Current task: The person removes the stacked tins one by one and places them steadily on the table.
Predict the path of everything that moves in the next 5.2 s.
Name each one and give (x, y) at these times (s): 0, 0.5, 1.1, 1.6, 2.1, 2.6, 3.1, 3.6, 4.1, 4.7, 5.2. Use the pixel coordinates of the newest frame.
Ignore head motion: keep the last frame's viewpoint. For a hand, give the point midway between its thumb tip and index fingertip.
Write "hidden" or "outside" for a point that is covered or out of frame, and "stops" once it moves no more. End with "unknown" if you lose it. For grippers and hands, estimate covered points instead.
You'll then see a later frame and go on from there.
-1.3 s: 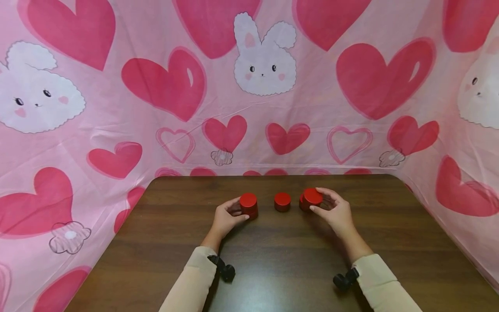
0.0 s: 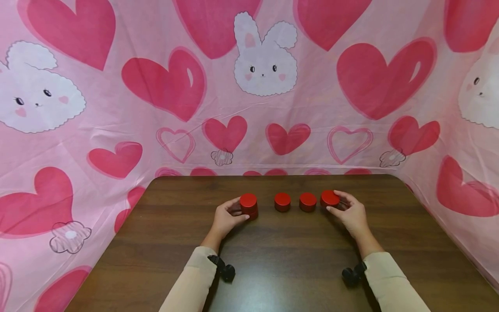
right hand: (333, 201) (334, 203) (334, 203) (334, 198) (327, 196) (321, 196) (312, 197) (301, 198) (290, 199) (273, 201) (261, 202)

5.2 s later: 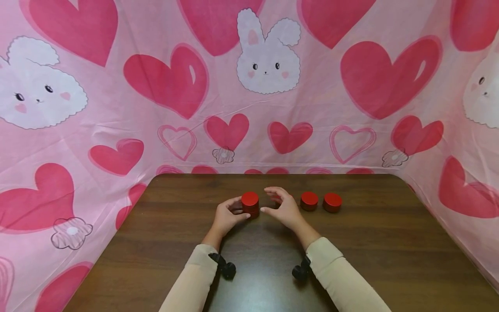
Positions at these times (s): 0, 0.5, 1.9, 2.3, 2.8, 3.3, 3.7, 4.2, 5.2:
round red tin: (249, 200) (249, 201) (256, 199) (261, 198) (270, 196) (281, 196) (291, 196) (303, 198) (334, 202)
right hand: (263, 201) (254, 203) (257, 200) (262, 200) (271, 198) (282, 197) (293, 198) (305, 200) (339, 203)

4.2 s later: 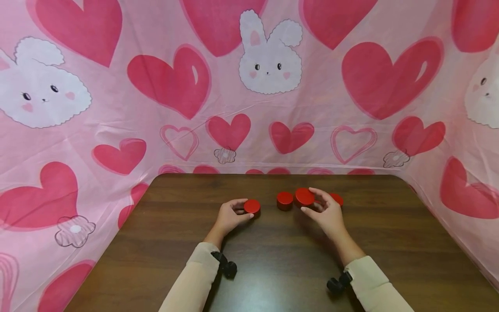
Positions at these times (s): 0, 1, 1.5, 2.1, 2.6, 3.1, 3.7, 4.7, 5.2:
round red tin: (304, 198) (335, 202) (350, 203) (359, 203) (362, 203) (362, 205) (358, 205) stops
right hand: (306, 199) (340, 203) (354, 205) (363, 204) (368, 204) (367, 205) (363, 206) stops

